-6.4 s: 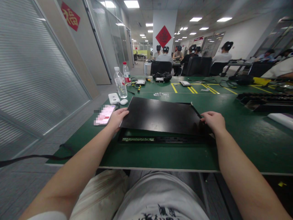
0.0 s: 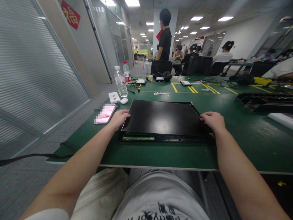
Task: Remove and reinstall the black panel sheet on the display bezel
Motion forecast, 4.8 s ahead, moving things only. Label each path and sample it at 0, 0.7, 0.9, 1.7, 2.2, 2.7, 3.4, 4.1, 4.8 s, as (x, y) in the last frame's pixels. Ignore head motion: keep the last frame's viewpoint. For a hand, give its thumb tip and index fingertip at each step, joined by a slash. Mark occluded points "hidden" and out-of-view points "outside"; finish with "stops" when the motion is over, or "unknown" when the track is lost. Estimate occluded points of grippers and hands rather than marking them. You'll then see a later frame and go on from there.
left hand: (131, 116)/(132, 112) (131, 115)/(132, 111) (132, 114)/(133, 110) (132, 113)/(133, 110) (134, 117)/(131, 114) (134, 119)/(132, 117) (135, 119)/(131, 116) (132, 110)/(132, 107) (131, 114)/(133, 108)

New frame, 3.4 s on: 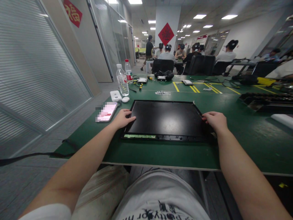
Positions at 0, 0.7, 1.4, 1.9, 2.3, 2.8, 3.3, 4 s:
left hand: (136, 118)/(133, 115) (134, 109)/(133, 106) (132, 112)/(134, 106) (134, 112)/(134, 108) (132, 113)/(133, 110) (133, 117)/(133, 115) (134, 117)/(132, 114) (138, 129)/(140, 119)

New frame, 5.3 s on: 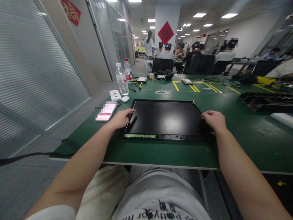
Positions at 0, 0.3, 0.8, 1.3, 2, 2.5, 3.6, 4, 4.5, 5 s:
left hand: (127, 120)/(136, 112) (126, 120)/(133, 111) (127, 120)/(132, 112) (126, 120)/(133, 112) (133, 133)/(137, 117) (134, 132)/(138, 117) (134, 117)/(134, 111) (131, 117)/(132, 116) (131, 110)/(130, 106) (138, 113)/(132, 107)

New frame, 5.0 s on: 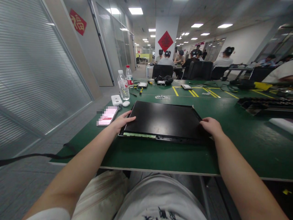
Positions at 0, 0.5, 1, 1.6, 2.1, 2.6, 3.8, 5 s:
black panel sheet: (165, 120) (165, 120) (164, 118) (168, 111) (194, 106) hidden (223, 109) (221, 111)
left hand: (138, 117)/(133, 111) (137, 118)/(136, 112) (136, 115)/(136, 109) (126, 108)/(129, 103) (133, 117)/(133, 114) (130, 120)/(133, 115) stops
right hand: (200, 123)/(201, 122) (200, 122)/(200, 122) (200, 121)/(201, 118) (207, 110)/(205, 110) (225, 112)/(225, 109) unknown

